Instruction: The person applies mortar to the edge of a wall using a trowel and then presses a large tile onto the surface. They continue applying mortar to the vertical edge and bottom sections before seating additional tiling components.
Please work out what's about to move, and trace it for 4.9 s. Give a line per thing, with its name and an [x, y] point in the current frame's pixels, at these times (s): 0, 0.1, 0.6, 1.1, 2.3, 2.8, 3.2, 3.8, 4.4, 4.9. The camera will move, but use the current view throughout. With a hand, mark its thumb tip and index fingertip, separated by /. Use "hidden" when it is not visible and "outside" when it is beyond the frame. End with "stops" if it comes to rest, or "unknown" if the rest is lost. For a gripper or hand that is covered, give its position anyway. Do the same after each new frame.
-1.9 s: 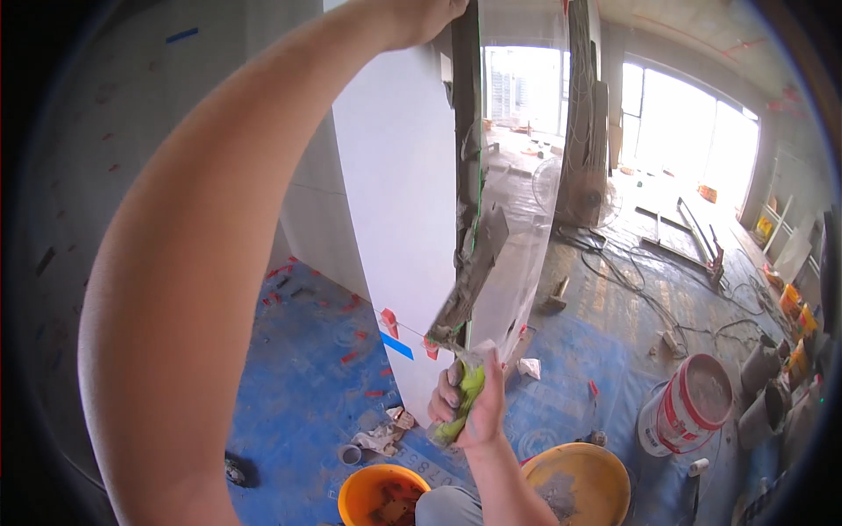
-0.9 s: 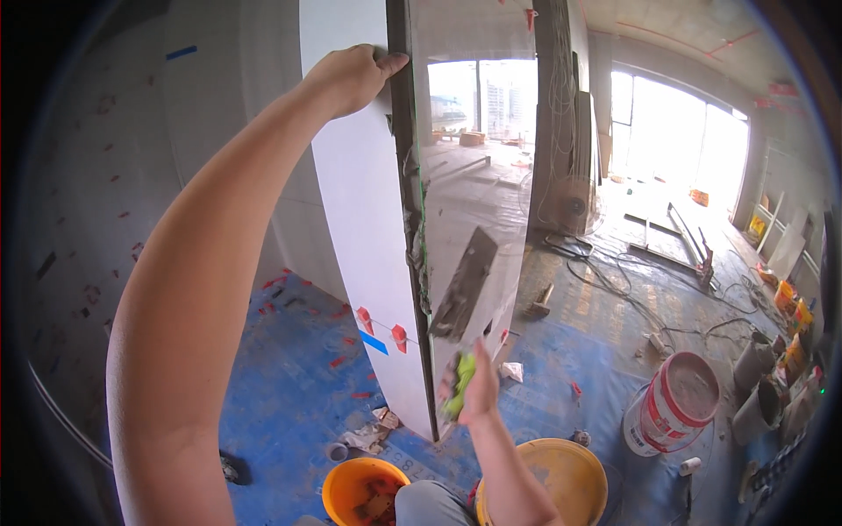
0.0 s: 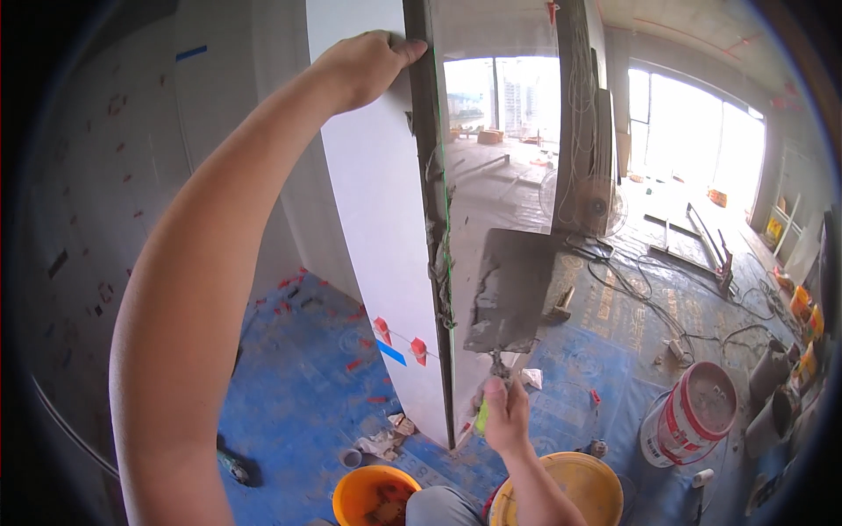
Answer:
trowel with green handle: [507, 313] [491, 306] [470, 327] [511, 218] [494, 340] [466, 225] [485, 296] [463, 322] [462, 400] [560, 394]
left hand: [433, 45]/[391, 55] [425, 43]/[386, 53] [421, 43]/[396, 62] [422, 48]/[390, 67] [310, 520]/[304, 516] [304, 525]/[303, 525] [305, 524]/[304, 523] [313, 525]/[313, 525] outside outside
right hand: [496, 380]/[486, 384] [472, 377]/[471, 378] [440, 378]/[456, 376] [469, 319]/[481, 315] [457, 406]/[471, 395] [433, 293]/[441, 295] [439, 359]/[457, 352] [414, 379]/[445, 379] [428, 439]/[447, 435] [533, 454]/[549, 447]

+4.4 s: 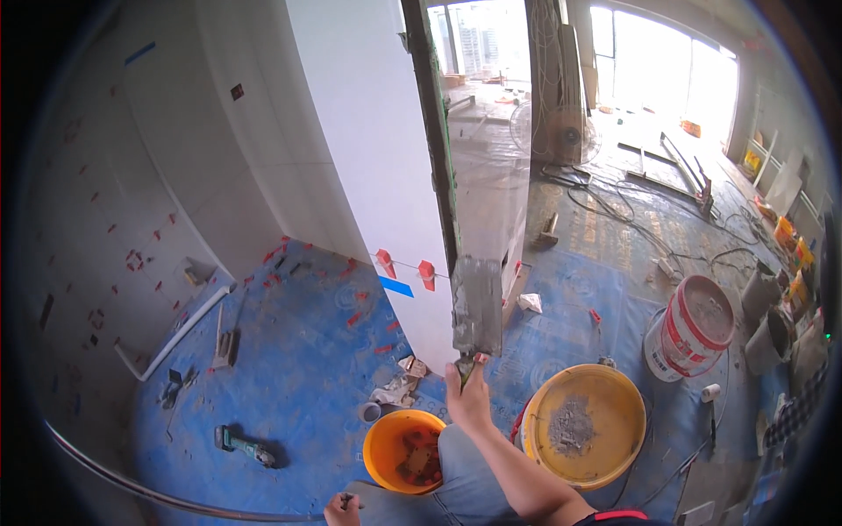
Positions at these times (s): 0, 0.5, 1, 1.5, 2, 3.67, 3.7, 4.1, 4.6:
trowel with green handle: [476, 321] [570, 301] [551, 322] [643, 339] [636, 308] [475, 203] [479, 232] [504, 189] [586, 69]
open orange bucket with red clips: [405, 452] [405, 452] [405, 452] [405, 452] [385, 455] [355, 447] stops
left hand: [352, 498]/[354, 499] [362, 504]/[360, 507] [352, 489]/[349, 488] [372, 454]/[353, 444] [348, 457]/[346, 452] [332, 502]/[309, 505] [333, 501]/[311, 505] [332, 503]/[309, 508] [328, 488]/[306, 488]
right hand: [451, 366]/[467, 360] [556, 364]/[569, 356] [571, 349]/[581, 328] [630, 381]/[640, 381] [618, 358]/[630, 349] [502, 255]/[514, 235] [511, 279]/[522, 259] [565, 213]/[572, 199] [561, 174]/[576, 166]

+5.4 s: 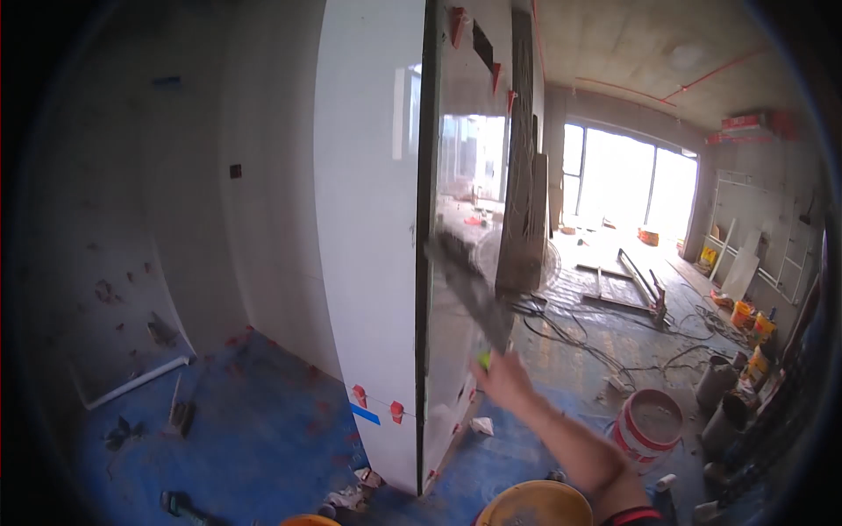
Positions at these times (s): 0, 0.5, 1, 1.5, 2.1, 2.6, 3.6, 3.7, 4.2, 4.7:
trowel with green handle: [476, 302] [622, 410] [687, 454] [688, 436] [725, 466] hidden [739, 414] [738, 416] [738, 421] [715, 429]
left hand: outside [416, 205]/[422, 183] [437, 26]/outside [423, 101]/[420, 68] [404, 375]/[427, 335] outside outside [607, 523]/[581, 525] [635, 508]/[616, 511] [621, 524]/outside
right hand: [471, 365]/[486, 357] [615, 463]/[628, 452] [693, 520]/[691, 519] [691, 491]/[695, 490] outside unknown

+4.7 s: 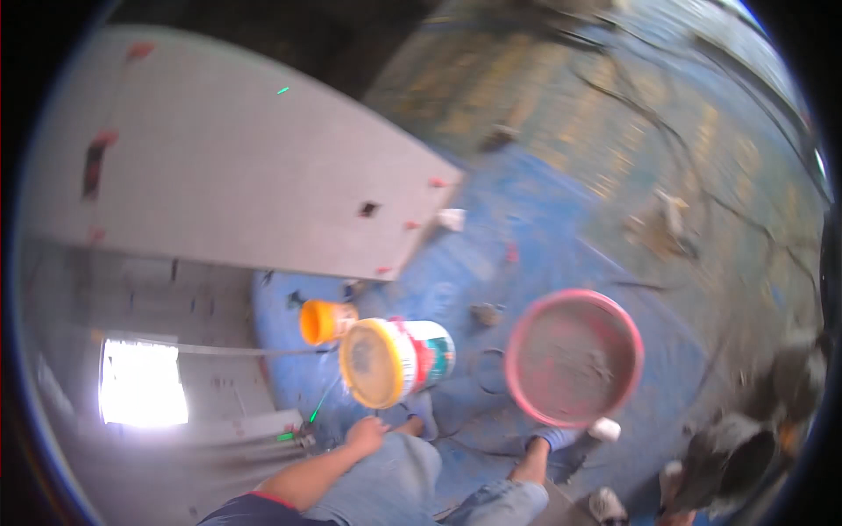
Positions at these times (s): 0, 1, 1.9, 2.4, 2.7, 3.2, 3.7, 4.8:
trowel with green handle: [669, 460] [373, 357] [354, 289] [340, 269] [322, 276] [319, 273] [293, 270] [277, 261]
large bucket with yellow lid: [392, 360] [384, 372] [325, 405] stops
left hand: [385, 429]/[378, 430] [366, 384]/[369, 383] [307, 389]/[302, 388] [332, 363]/[327, 363] stops
right hand: [652, 465]/[656, 462] [373, 395]/[379, 383] [364, 303]/[363, 291] [359, 294]/[368, 285] [341, 304]/[349, 301] [342, 311]/[349, 302] [313, 296]/[320, 293] [305, 295]/[311, 288]

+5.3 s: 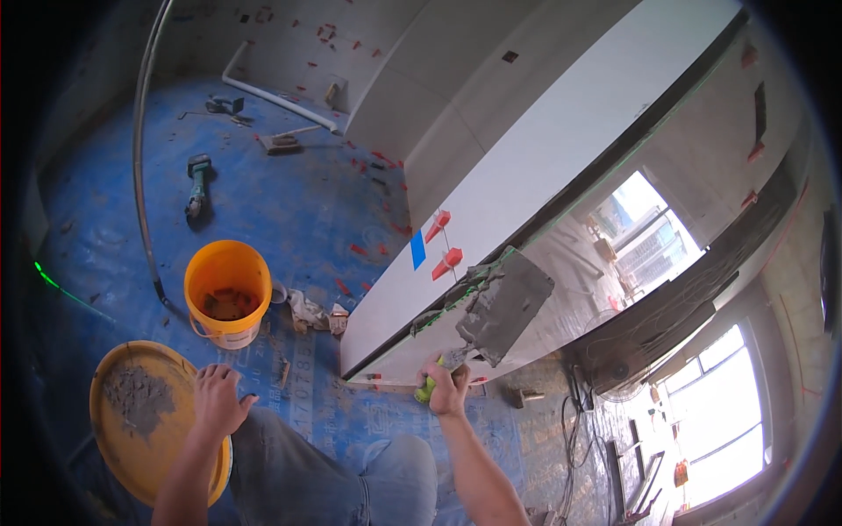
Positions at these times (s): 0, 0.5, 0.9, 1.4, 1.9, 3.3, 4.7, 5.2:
trowel with green handle: [495, 318] [489, 329] [471, 309] [483, 344] [466, 313] [392, 350] [422, 360] [439, 378]
right hand: [431, 365]/[430, 368] [410, 362]/[409, 364] [395, 331]/[394, 332] [404, 363]/[400, 369] [384, 323]/[380, 328] [329, 353]/[322, 359] [442, 406]/[450, 394] [438, 430]/[450, 431]

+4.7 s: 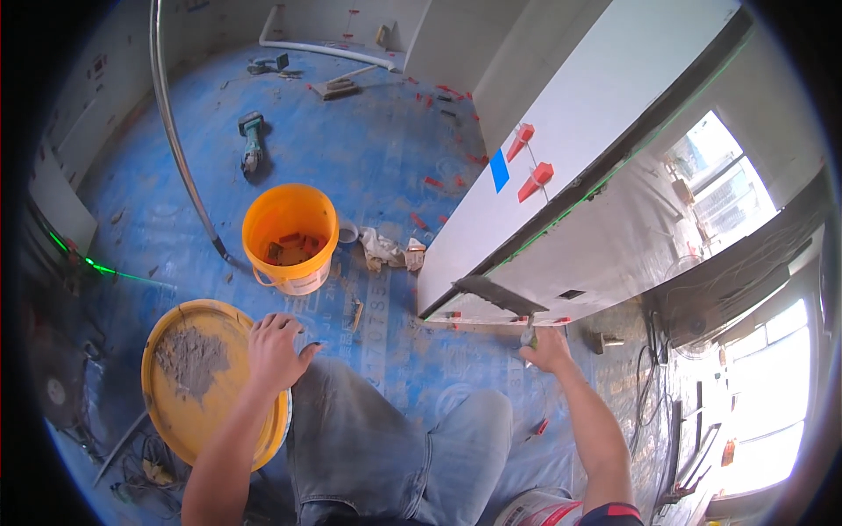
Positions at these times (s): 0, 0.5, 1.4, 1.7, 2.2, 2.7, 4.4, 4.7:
trowel with green handle: [505, 299] [524, 318] [502, 327] [488, 337] [483, 332] [480, 316] [472, 310] [510, 314]
right hand: [524, 350]/[533, 337] [518, 377]/[531, 379] [497, 383]/[510, 383] [456, 378]/[464, 386] [500, 367]/[507, 357] [497, 352]/[503, 343] [489, 348]/[494, 337] [528, 353]/[537, 344]

